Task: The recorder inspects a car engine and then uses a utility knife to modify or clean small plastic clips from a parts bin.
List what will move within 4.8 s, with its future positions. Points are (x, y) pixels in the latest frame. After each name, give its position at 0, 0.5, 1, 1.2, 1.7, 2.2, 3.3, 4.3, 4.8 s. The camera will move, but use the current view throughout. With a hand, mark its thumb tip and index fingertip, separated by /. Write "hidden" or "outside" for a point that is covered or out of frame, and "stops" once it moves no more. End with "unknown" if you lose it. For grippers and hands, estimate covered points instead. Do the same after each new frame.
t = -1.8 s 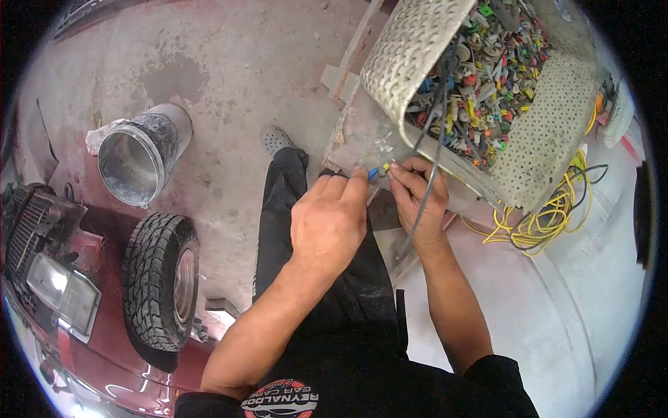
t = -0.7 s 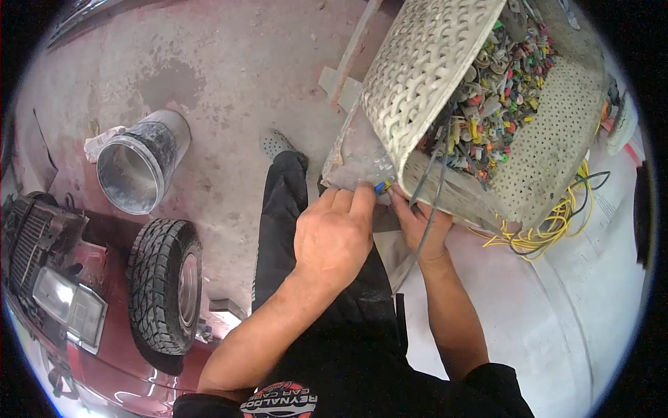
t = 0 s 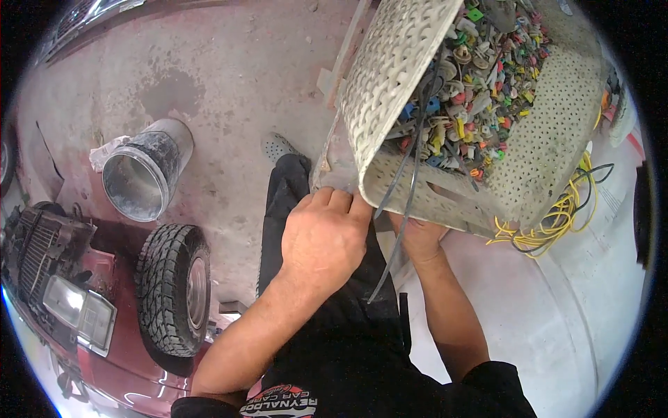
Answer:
blue utility knife: hidden hidden hidden hidden (365, 199) (338, 213) (352, 211) (356, 204) (361, 199)
small yellow plastic clip: hidden hidden hidden hidden hidden (376, 185) (360, 196) (361, 192) (365, 188)
left hand: (353, 224)/(357, 203) (358, 224)/(354, 214) (359, 228)/(356, 213) (361, 229)/(358, 205) (354, 229)/(352, 202) (327, 233)/(329, 213) (350, 230)/(344, 217) (354, 226)/(348, 208) (361, 232)/(353, 207)
right hand: (387, 200)/(394, 188) (384, 202)/(393, 189) (383, 201)/(390, 189) (389, 203)/(394, 191) (376, 201)/(381, 187) (389, 193)/(386, 177) (369, 202)/(366, 193) (373, 197)/(371, 191) (373, 195)/(371, 189)

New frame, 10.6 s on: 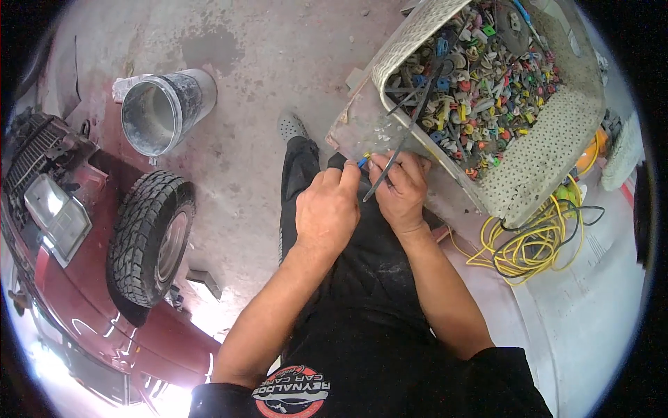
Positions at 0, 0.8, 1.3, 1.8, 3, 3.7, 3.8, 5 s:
blue utility knife: (361, 162) (362, 160) (356, 164) (360, 160) (348, 168) (305, 165) (320, 162) (351, 169)
left hand: (347, 192)/(349, 168) (357, 186)/(353, 168) (347, 181)/(343, 173) (351, 177)/(351, 169) (348, 181)/(341, 171) (293, 175)/(295, 161) (304, 172)/(311, 157) (338, 179)/(345, 167)

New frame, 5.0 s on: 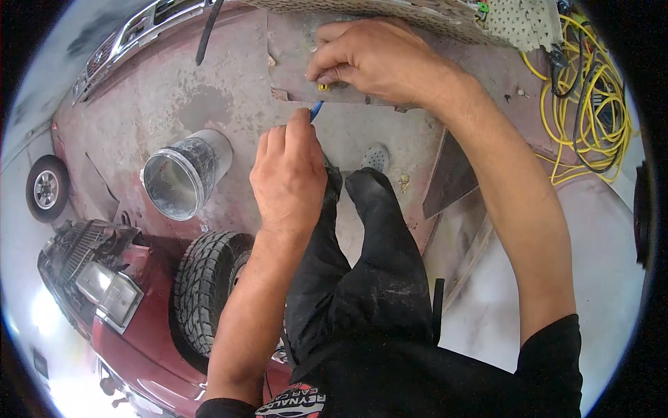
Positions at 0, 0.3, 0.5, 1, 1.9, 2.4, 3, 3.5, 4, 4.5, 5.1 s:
blue utility knife: (314, 111) (318, 104) (320, 102) (319, 105) (320, 98) (317, 99) (317, 101) (318, 104) (318, 100) stops
right hand: (325, 79)/(320, 74) (326, 82)/(324, 72) (324, 78)/(338, 71) (339, 87)/(339, 80) (336, 84)/(330, 77) stops

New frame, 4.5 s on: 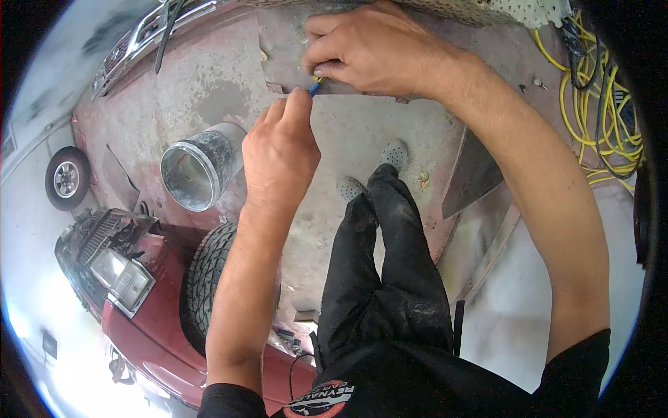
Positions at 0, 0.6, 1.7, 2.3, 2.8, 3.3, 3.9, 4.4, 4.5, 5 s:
blue utility knife: (313, 90) (311, 89) (264, 138) (292, 106) (311, 81) (319, 77) (319, 75) (320, 73) stops
small yellow plastic clip: (317, 78) (318, 79) (331, 69) (332, 67) (331, 67) (333, 65) (331, 66) (340, 67) (341, 68) (348, 70)
left hand: (298, 120)/(303, 103) (297, 122)/(301, 94) (264, 147)/(259, 135) (286, 120)/(284, 107) (309, 98)/(301, 84) (315, 99)/(314, 88) (313, 96)/(311, 89) (314, 100)/(313, 86) (315, 100)/(315, 88) (320, 100)/(319, 85)
right hand: (324, 75)/(329, 69) (325, 71)/(325, 66) (334, 81)/(325, 59) (342, 76)/(334, 58) (343, 69)/(343, 57) (344, 69)/(342, 58) (348, 69)/(343, 57) (345, 60)/(358, 59) (345, 61)/(361, 62) (352, 65)/(368, 76)

